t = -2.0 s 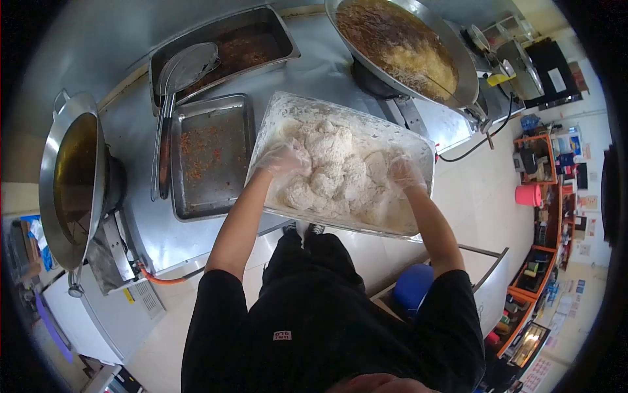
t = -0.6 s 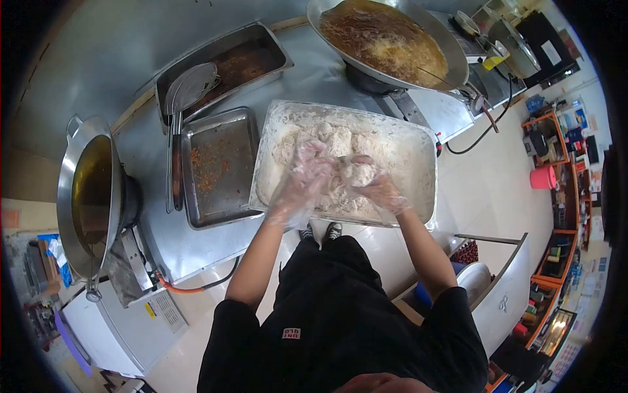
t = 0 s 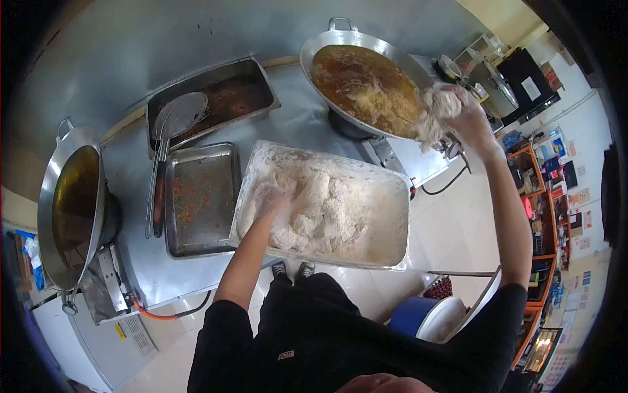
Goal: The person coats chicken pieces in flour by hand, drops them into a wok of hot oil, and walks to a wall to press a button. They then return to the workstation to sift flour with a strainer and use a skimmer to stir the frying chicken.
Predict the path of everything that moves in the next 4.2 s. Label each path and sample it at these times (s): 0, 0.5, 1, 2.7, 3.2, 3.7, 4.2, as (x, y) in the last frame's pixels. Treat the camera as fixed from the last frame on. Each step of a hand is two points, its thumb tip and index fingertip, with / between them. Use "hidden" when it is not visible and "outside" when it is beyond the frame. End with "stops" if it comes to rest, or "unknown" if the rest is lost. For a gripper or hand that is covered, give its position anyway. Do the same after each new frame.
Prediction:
flour-coated chicken piece: (436, 114) (382, 71) hidden hidden hidden hidden hidden
left hand: (287, 188)/(275, 183) (284, 185)/(269, 174) (285, 190)/(279, 186) (303, 180)/(312, 195) (299, 184)/(294, 184) (314, 226)/(311, 214) (303, 215)/(301, 199)
right hand: (444, 118)/(443, 91) (388, 74)/(387, 64) (491, 51)/(488, 45) (320, 208)/(319, 207) (351, 207)/(345, 201) (326, 218)/(319, 226) (356, 205)/(357, 199)

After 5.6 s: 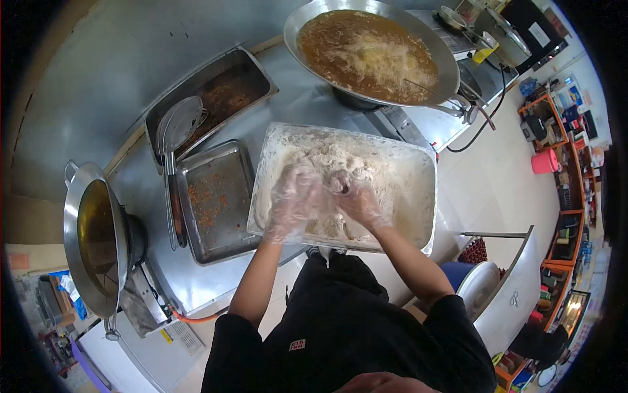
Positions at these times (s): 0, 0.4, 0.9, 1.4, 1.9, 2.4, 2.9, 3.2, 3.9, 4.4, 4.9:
flour-coated chicken piece: (338, 184) (377, 154) (375, 62) hidden hidden hidden hidden hidden hidden hidden hidden
flour-coated chicken piece: hidden hidden hidden hidden hidden (320, 173) (325, 185) (329, 190) (354, 44) (334, 39) hidden
left hand: (317, 181)/(307, 175) (299, 169)/(296, 171) (303, 173)/(294, 169) (299, 182)/(289, 167) (293, 179)/(290, 176) (294, 166)/(301, 170) (320, 188)/(316, 170) (323, 199)/(324, 184) (315, 167)/(312, 166) (306, 180)/(301, 173) (290, 179)/(288, 180)
right hand: (339, 196)/(341, 183) (407, 173)/(399, 153) (389, 64)/(392, 62) (418, 34)/(414, 33) (332, 167)/(340, 157) (321, 179)/(323, 173) (329, 200)/(325, 181) (327, 201)/(324, 186) (361, 24)/(364, 15) (343, 13)/(346, 13) (364, 175)/(367, 168)

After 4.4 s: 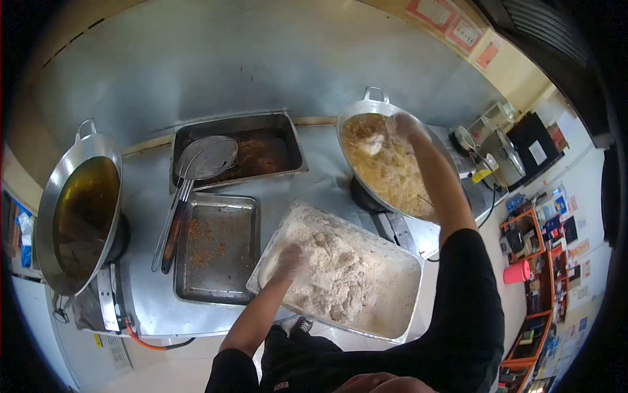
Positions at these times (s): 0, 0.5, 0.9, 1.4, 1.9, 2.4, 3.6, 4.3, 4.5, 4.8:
flour-coated chicken piece: hidden hidden hidden hidden (346, 273) (333, 269) (483, 187) (430, 166) (429, 164) hidden
left hand: (306, 258)/(303, 250) (301, 254)/(297, 253) (307, 241)/(304, 244) (308, 243)/(306, 239) (319, 253)/(318, 246) (341, 274)/(333, 262) (313, 277)/(299, 269) (301, 290)/(289, 281) (309, 282)/(296, 282) (322, 279)/(317, 283)
right hand: (390, 123)/(391, 124) (375, 268)/(376, 262) (320, 262)/(324, 247) (336, 264)/(339, 252) (350, 277)/(350, 269) (330, 280)/(331, 268) (491, 178)/(490, 173) (434, 158)/(436, 154) (468, 142)/(469, 136) (473, 226)/(456, 227)

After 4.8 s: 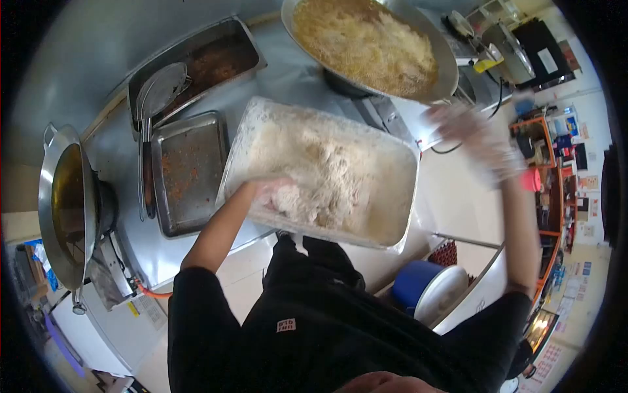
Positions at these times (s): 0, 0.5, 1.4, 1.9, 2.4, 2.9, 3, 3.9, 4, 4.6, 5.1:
flour-coated chicken piece: hidden hidden hidden (302, 157) (306, 168) (338, 165) (349, 169) (347, 175) (337, 179) (314, 191) (343, 204)
flour-coated chicken piece: hidden hidden hidden hidden (275, 173) (277, 169) (277, 166) (285, 159) (286, 159) (297, 185) (298, 176)
left hand: (296, 182)/(296, 186) (326, 163)/(329, 160) (301, 168)/(307, 173) (279, 142)/(282, 151) (273, 173)/(266, 171) (280, 168)/(275, 160) (280, 163)/(274, 153) (291, 167)/(280, 155) (293, 166)/(281, 153) (306, 190)/(301, 179) (312, 183)/(300, 167)
right hand: (470, 107)/(446, 106) (320, 172)/(320, 160) (348, 183)/(351, 167) (305, 162)/(308, 149) (313, 162)/(314, 151) (358, 169)/(358, 162) (358, 171)/(359, 167) (359, 188)/(362, 175) (348, 195)/(345, 184) (311, 204)/(310, 183) (352, 211)/(349, 202)

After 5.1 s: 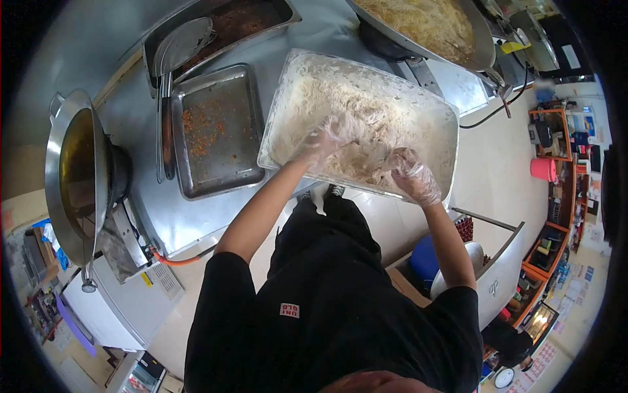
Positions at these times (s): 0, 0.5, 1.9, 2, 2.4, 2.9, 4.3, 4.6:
flour-coated chicken piece: (388, 162) (402, 161) outside outside hidden hidden hidden hidden
flour-coated chicken piece: (341, 130) (344, 115) (322, 134) (321, 136) (306, 115) (352, 122) hidden hidden
left hand: (356, 137)/(341, 121) (347, 112)/(351, 106) (329, 127)/(326, 108) (325, 122)/(324, 111) (324, 108)/(315, 103) (357, 123)/(355, 106) (321, 125)/(315, 128) (344, 127)/(338, 143)
right hand: (396, 170)/(394, 160) (414, 173)/(417, 160) outside outside outside (358, 128)/(357, 116) outside (434, 137)/(429, 136)

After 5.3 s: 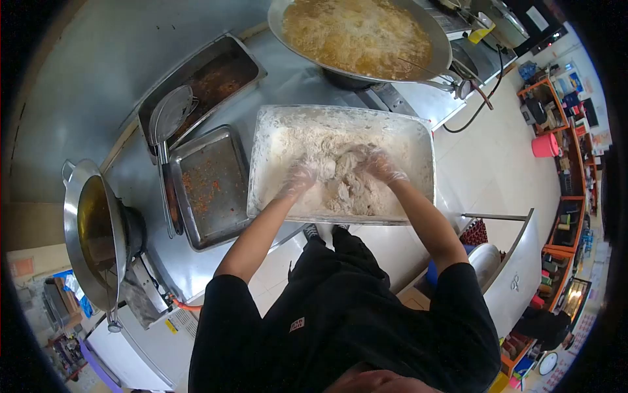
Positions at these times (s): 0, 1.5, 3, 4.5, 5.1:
flour-coated chicken piece: (353, 161) (379, 5) hidden hidden hidden
left hand: (317, 174)/(312, 160) (300, 172)/(296, 170) (296, 148)/(296, 135) (346, 162)/(345, 153) (362, 159)/(366, 156)
right hand: (362, 163)/(362, 151) outside (376, 189)/(377, 181) (371, 174)/(373, 168) (361, 171)/(360, 163)

